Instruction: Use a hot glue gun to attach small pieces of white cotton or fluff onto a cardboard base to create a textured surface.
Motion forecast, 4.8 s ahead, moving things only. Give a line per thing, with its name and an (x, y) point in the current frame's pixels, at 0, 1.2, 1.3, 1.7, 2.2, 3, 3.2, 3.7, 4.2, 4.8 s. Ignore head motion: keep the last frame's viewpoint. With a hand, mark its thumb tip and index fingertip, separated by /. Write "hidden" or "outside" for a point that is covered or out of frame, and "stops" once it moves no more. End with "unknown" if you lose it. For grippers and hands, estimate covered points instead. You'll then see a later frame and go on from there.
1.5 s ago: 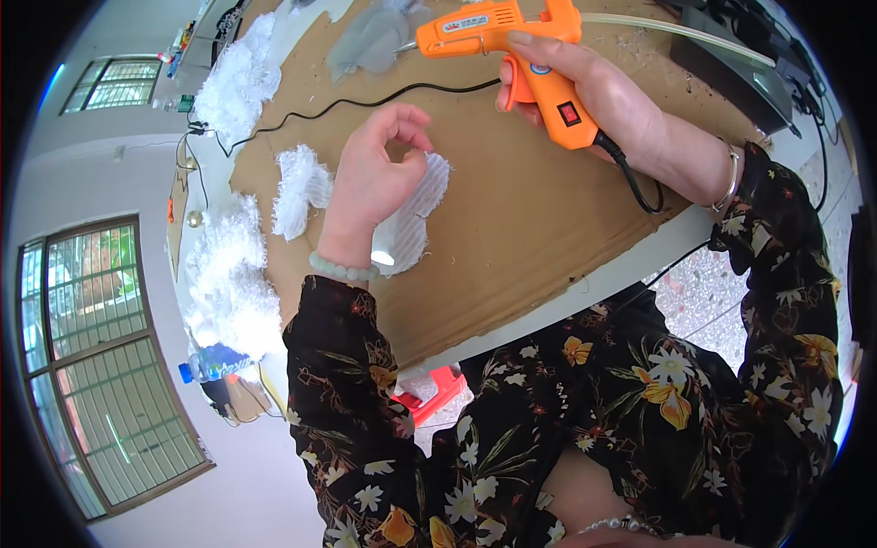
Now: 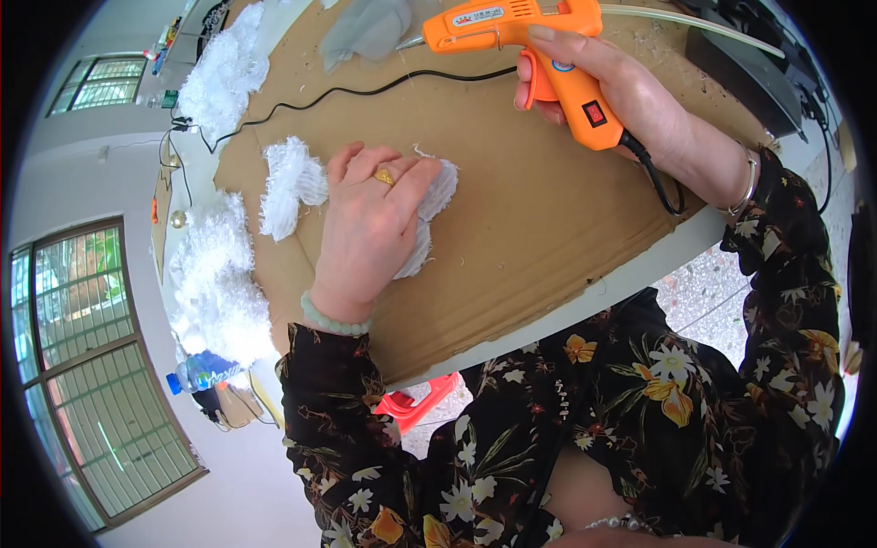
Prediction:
orange hot glue gun: (541, 37) (517, 54) (518, 53) (508, 59) (516, 57) (519, 56) (520, 57) (520, 62) stops
white fluffy fabric piece: (422, 208) (414, 190) (416, 188) (389, 195) (414, 189) (414, 208) (419, 203) (404, 212) stops
left hand: (402, 192)/(430, 168) (432, 172)/(418, 176) (431, 168)/(418, 173) (399, 179)/(391, 183) (397, 186)/(407, 169) (433, 217)/(407, 188) (428, 210)/(418, 183) (421, 206)/(404, 179) (427, 200)/(400, 175) (423, 200)/(414, 204)
right hand: (535, 35)/(519, 74) (501, 55)/(490, 86) (499, 56)/(490, 87) (492, 57)/(486, 97) (499, 57)/(492, 92) (507, 52)/(499, 96) (506, 49)/(491, 75) (500, 53)/(490, 81) (500, 54)/(491, 87) (500, 62)/(489, 93)

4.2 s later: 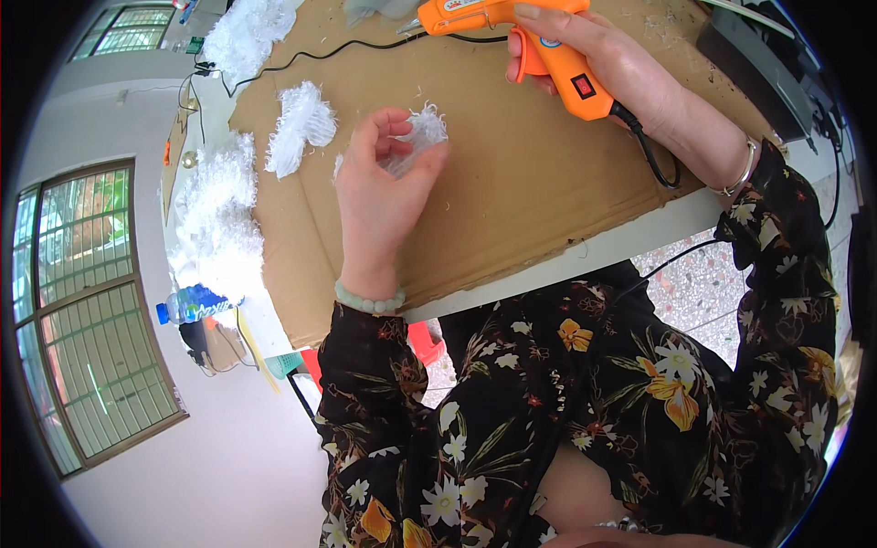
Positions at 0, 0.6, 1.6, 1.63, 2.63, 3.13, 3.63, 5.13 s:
orange hot glue gun: (534, 16) (532, 19) (540, 22) (536, 21) (541, 23) (537, 23) (539, 23) (500, 11)
white fluffy fabric piece: (403, 153) (409, 155) (411, 167) (408, 169) (409, 154) (405, 169) (404, 177) (383, 192)
left hand: (431, 147)/(407, 120) (427, 147)/(417, 150) (416, 142)/(407, 136) (415, 141)/(406, 136) (416, 160)/(407, 155) (402, 153)/(397, 149) (412, 142)/(403, 128) (386, 282)/(327, 219)
right hand: (515, 4)/(506, 37) (514, 12)/(503, 42) (523, 12)/(512, 42) (521, 12)/(511, 41) (527, 15)/(514, 39) (523, 17)/(512, 44) (525, 16)/(516, 44) (536, 1)/(518, 68)

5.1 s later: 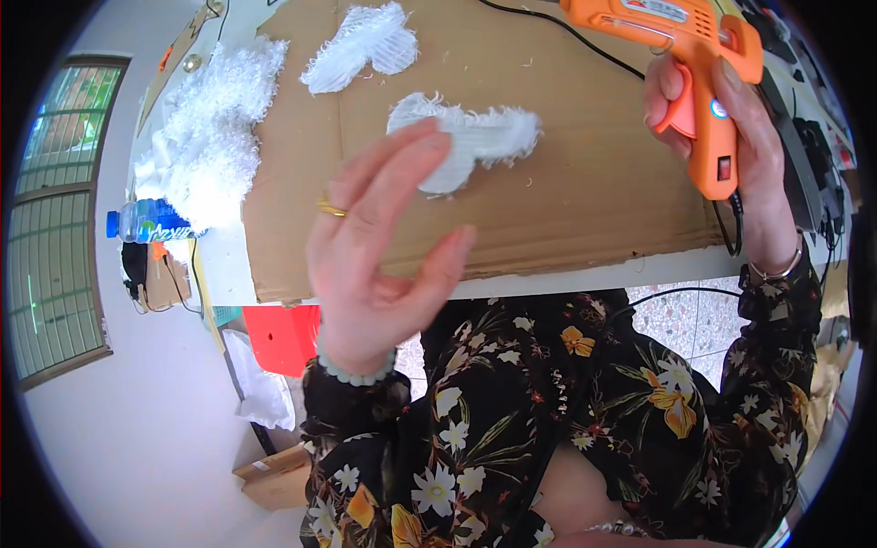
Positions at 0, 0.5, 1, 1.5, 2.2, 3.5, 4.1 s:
orange hot glue gun: (688, 48) (651, 45) (545, 63) (573, 33) (630, 116) (607, 152) (581, 158)
left hand: (454, 236)/(444, 135) (426, 141)/(443, 102) (375, 221)/(382, 202) (326, 248)/(327, 232) (456, 227)/(459, 192) (427, 209)/(448, 176) (412, 192)/(440, 165)
right hand: (724, 64)/(670, 91) (657, 41)/(600, 48) (532, 70)/(510, 100) (576, 38)/(542, 60) (643, 164)/(618, 119) (618, 200)/(606, 159) (597, 212)/(583, 170)

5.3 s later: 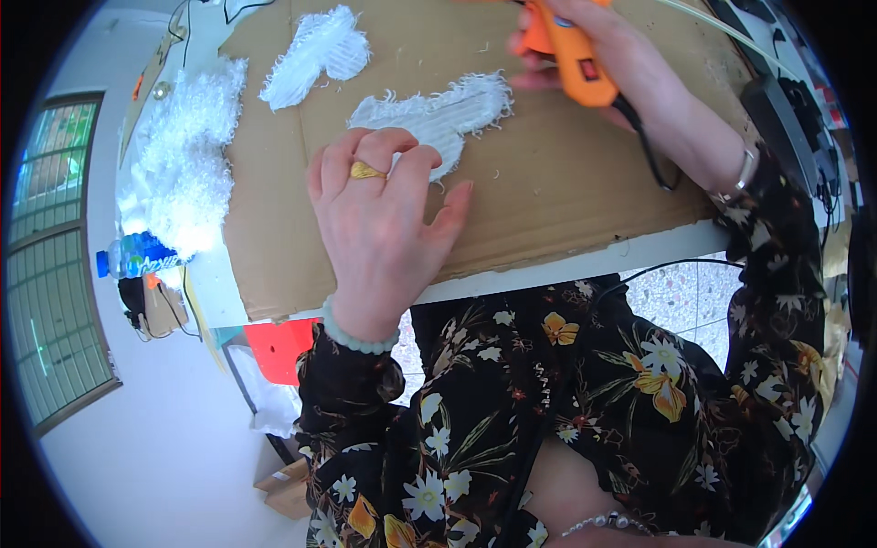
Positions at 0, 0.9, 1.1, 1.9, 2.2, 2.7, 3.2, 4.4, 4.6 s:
orange hot glue gun: (559, 19) (507, 42) (491, 80) (498, 97) (499, 88) (516, 28) (481, 19) (472, 24) (471, 26)
white fluffy fabric piece: (436, 121) (417, 136) stops
left hand: (438, 188)/(429, 164) (426, 201)/(399, 184) (427, 196)/(400, 178) (434, 204)/(402, 172) (435, 203)/(405, 171) (445, 189)/(411, 166) (417, 158)/(409, 157) (361, 122)/(350, 110) (354, 177)/(346, 161)
right hand: outside/(511, 20) (499, 76)/(486, 70) (509, 118)/(486, 101) (522, 131)/(511, 108) (557, 157)/(503, 119) (535, 51)/(507, 47) (475, 10)/(453, 39) (461, 19)/(449, 45) (461, 19)/(448, 49)

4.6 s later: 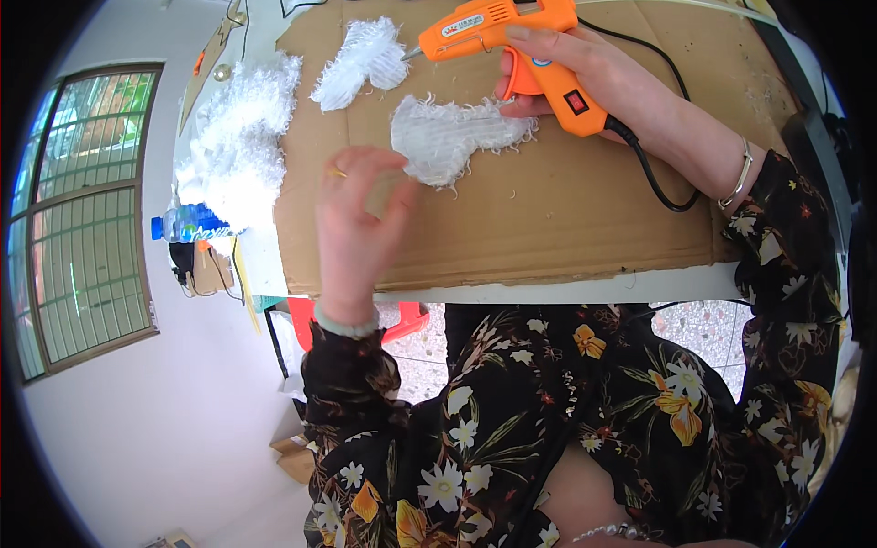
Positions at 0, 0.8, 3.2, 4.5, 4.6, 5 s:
left hand: (406, 178)/(398, 162) (432, 178)/(426, 167) (394, 239)/(391, 212) (369, 198)/(364, 190) (363, 203)/(358, 195) (369, 196)/(365, 187)
right hand: (510, 31)/(500, 58) (521, 30)/(506, 53) (532, 23)/(517, 47) (518, 39)/(512, 60) (524, 32)/(515, 59) (535, 23)/(525, 58)

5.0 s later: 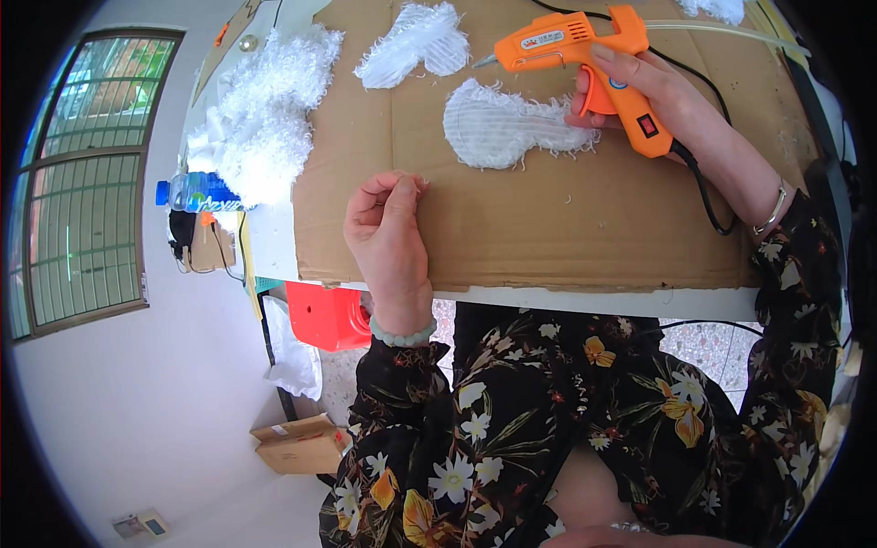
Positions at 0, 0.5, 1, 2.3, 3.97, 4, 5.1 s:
orange hot glue gun: (592, 51) (594, 53) (593, 53) (598, 84) (567, 77) (569, 77) (586, 77)
white fluffy fabric piece: (510, 126) (510, 126) (510, 126) (510, 126) (490, 119) stops
left hand: (403, 183)/(400, 174) (413, 197)/(402, 191) (400, 187)/(370, 154) (461, 87)/(464, 83) (449, 81)/(458, 88) stops
right hand: (598, 44)/(579, 73) (596, 52)/(572, 68) (596, 48)/(577, 67) (598, 125)/(596, 113) (566, 108)/(571, 95) (567, 110)/(571, 95) (592, 108)/(590, 97)

